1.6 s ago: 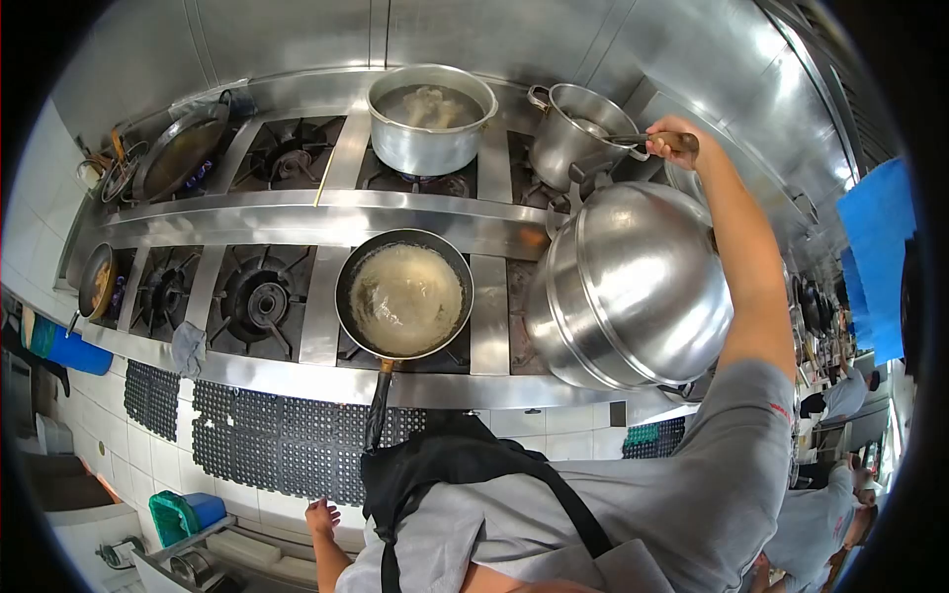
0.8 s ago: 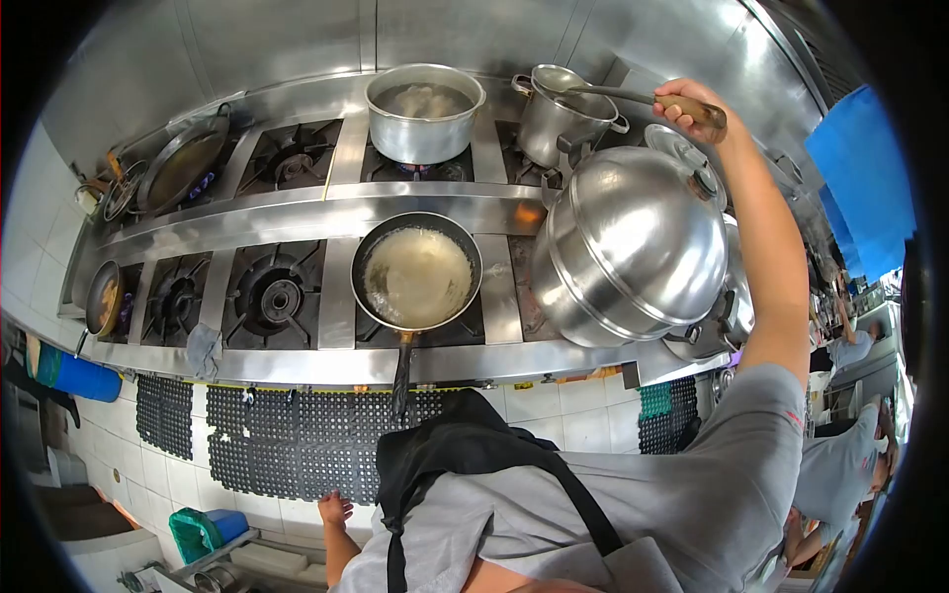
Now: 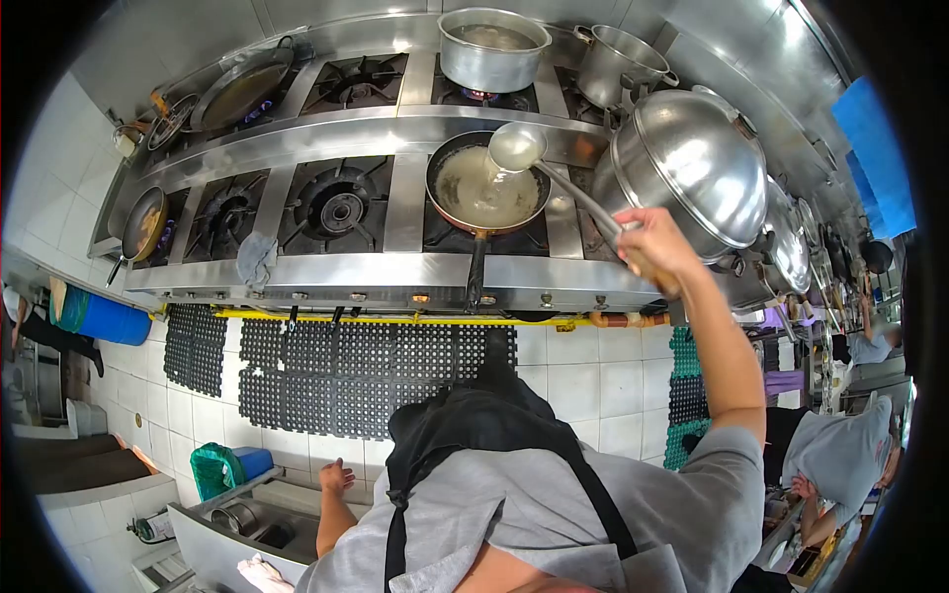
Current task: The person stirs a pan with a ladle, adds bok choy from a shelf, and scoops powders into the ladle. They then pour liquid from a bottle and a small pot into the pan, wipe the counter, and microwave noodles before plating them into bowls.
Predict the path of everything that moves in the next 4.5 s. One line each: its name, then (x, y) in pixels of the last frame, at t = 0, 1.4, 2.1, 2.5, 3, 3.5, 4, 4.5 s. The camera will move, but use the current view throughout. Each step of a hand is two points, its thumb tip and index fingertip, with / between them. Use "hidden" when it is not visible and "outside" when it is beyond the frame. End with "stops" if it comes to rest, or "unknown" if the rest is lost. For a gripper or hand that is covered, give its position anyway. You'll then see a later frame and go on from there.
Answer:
long metal ladle with wooden handle: (581, 197) (665, 55) (672, 50) (675, 37) (617, 112) (555, 205) (553, 228) (525, 218)
left hand: (338, 454)/(340, 459) (408, 354)/(417, 364) (376, 385)/(380, 390) (365, 399)/(368, 403) (343, 424)/(346, 428) (343, 472)/(347, 474) (326, 547)/(327, 541) outside
right hand: (620, 232)/(613, 222) (675, 47)/(679, 51) (689, 40)/(692, 48) (700, 31)/(705, 41) (675, 119)/(669, 132) (600, 267)/(597, 234) (591, 262)/(571, 232) (551, 263)/(560, 247)

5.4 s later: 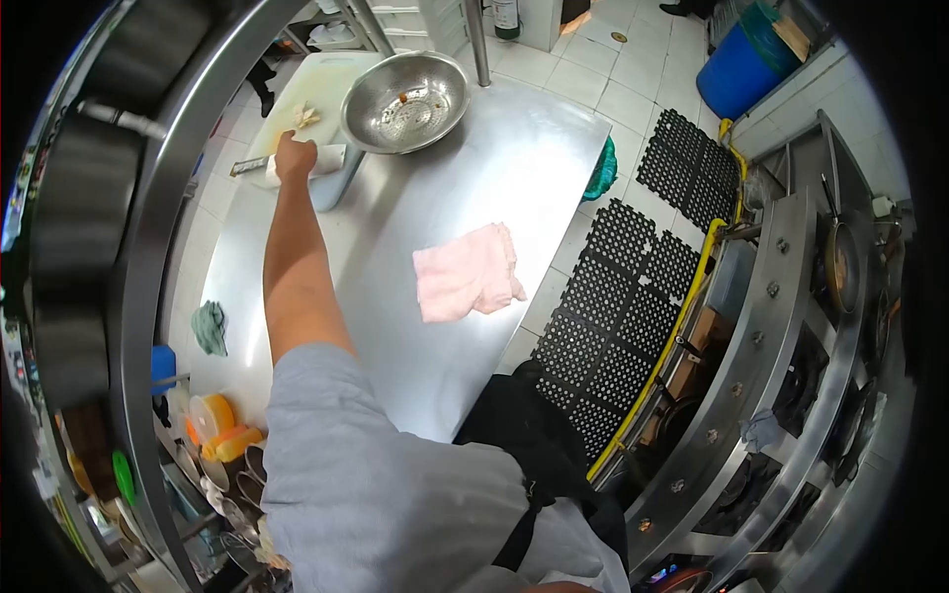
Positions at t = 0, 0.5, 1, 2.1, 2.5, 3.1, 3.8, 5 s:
left hand: (309, 137)/(294, 128) (311, 120)/(307, 108) unknown
right hand: (666, 556)/(670, 568) outside unknown

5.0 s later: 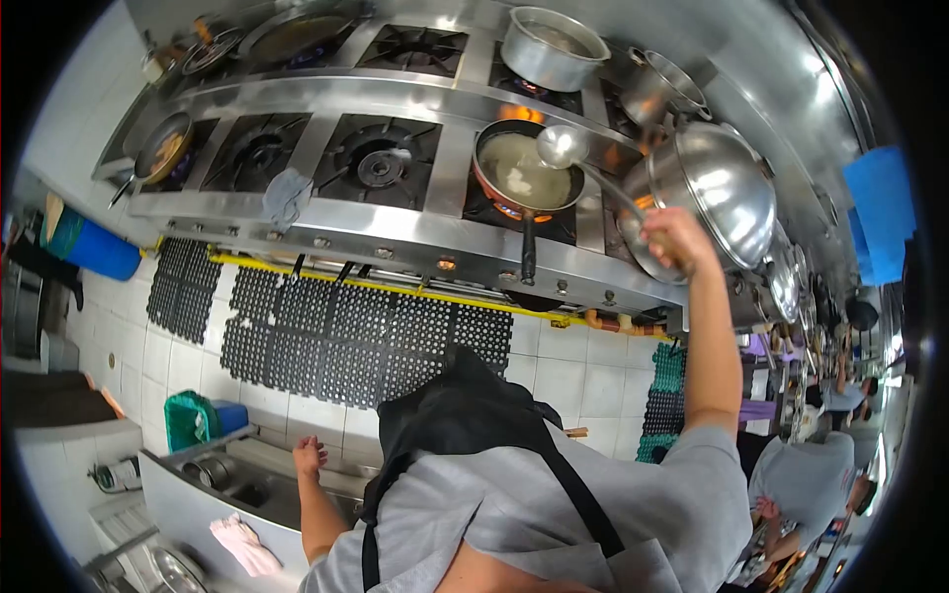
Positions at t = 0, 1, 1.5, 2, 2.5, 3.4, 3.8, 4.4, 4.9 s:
long metal ladle with wooden handle: (611, 188) (355, 440) (321, 507) (223, 443) (217, 421) stops
left hand: (314, 432)/(315, 434) outside outside unknown
right hand: (650, 219)/(648, 218) (367, 412)/(371, 419) (315, 507)/(315, 503) (225, 447)/(224, 440) (212, 424)/(212, 422) stops

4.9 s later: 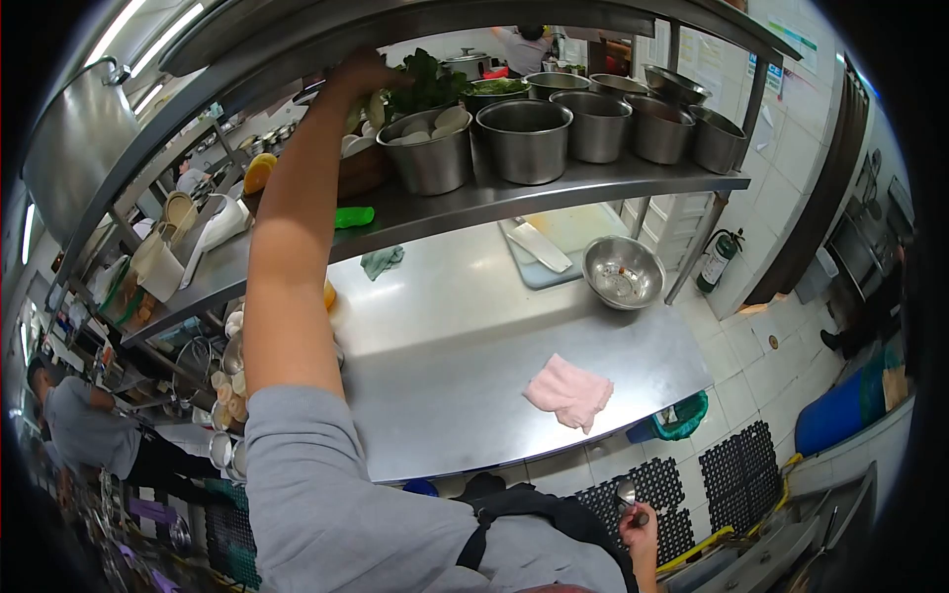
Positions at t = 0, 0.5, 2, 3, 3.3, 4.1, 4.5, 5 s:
long metal ladle with wooden handle: (633, 504) (632, 508) (637, 506) (637, 503) (631, 505) (639, 542) (667, 521) (637, 517)
bunch of bok choy: (368, 110) (362, 104) (383, 99) (377, 98) (391, 122) (635, 504) (610, 464) (632, 498)
left hand: (408, 73)/(391, 67) (391, 67)/(378, 59) (414, 66)/(392, 59) (408, 71)/(396, 68) (429, 93)/(416, 69) (656, 510)/(665, 486) (620, 469)/(623, 469) (647, 503)/(648, 491)
right hand: (639, 499)/(639, 503) (639, 503)/(639, 505) (642, 499)/(643, 502) (643, 499)/(641, 501) (634, 502)/(633, 503) (646, 514)/(642, 516) (662, 515)/(660, 517) (637, 515)/(633, 503)

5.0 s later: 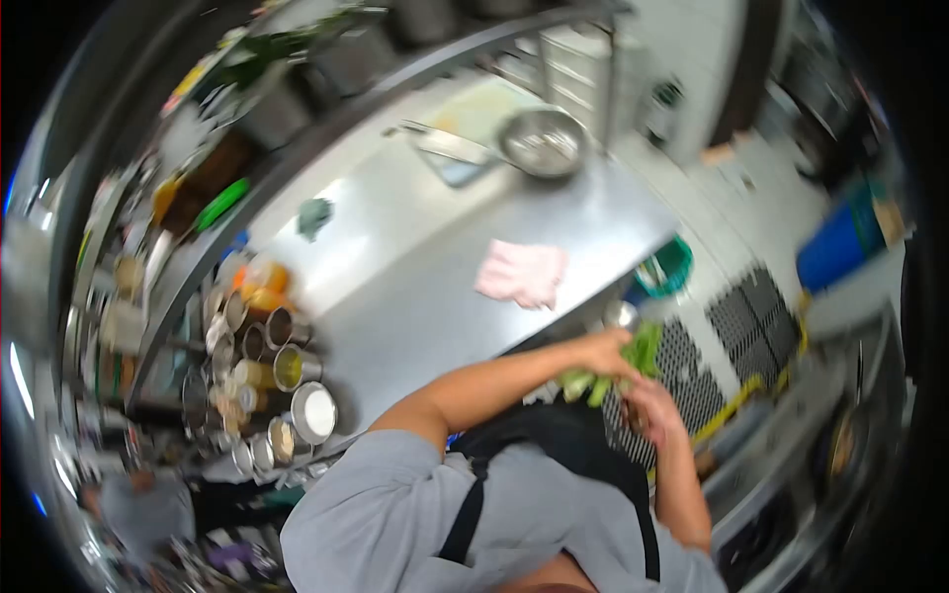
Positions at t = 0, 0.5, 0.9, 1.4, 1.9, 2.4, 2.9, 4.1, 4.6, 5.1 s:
long metal ladle with wooden handle: (629, 388) (628, 395) (612, 406) (602, 386) (613, 400) (573, 524) outside (467, 465) (426, 468) (432, 506)
bunch of bok choy: (615, 368) (194, 115) (236, 98) (236, 102) (204, 95) (622, 430) outside hidden hidden hidden
left hand: (633, 370)/(632, 357) (208, 63)/(206, 79) (256, 65)/(251, 69) (269, 89)/(283, 47) (234, 58)/(233, 35) (627, 447)/(637, 445) outside (491, 486)/(498, 478) (444, 462)/(439, 458) (436, 498)/(439, 500)
right hand: (626, 386)/(620, 374) (626, 402)/(620, 396) (614, 408)/(611, 405) (610, 392)/(608, 388) (617, 401)/(616, 398) (547, 537)/(569, 528) outside (469, 483)/(479, 481) (257, 73)/(239, 61) (270, 85)/(271, 73)

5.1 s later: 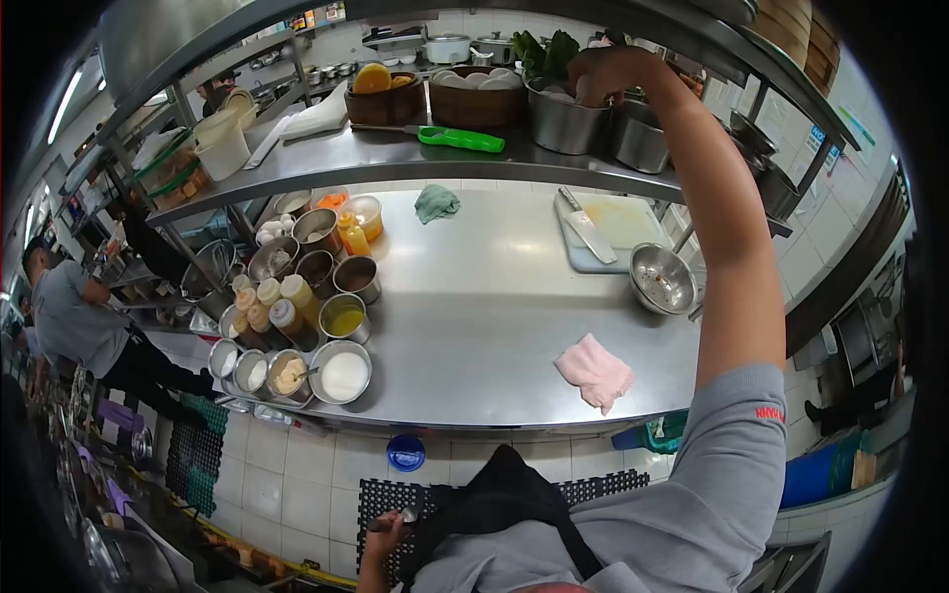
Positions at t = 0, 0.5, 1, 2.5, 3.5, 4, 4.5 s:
long metal ladle with wooden handle: (391, 520) (404, 522) (447, 521) outside (361, 567) (370, 541) (386, 572)
white radish slices: hidden hidden (566, 90) outside hidden hidden hidden
white radish slice: hidden hidden hidden hidden hidden (558, 91) (470, 119)
left hand: (402, 516)/(401, 518) (413, 515)/(411, 517) (445, 512)/(444, 515) outside (364, 559)/(366, 564) (368, 536)/(369, 538) (391, 557)/(391, 561)
right hand: (590, 101)/(585, 89) (597, 95)/(580, 80) (585, 104)/(542, 90) outside (512, 55)/(512, 40) (566, 91)/(555, 84) (474, 113)/(464, 96)

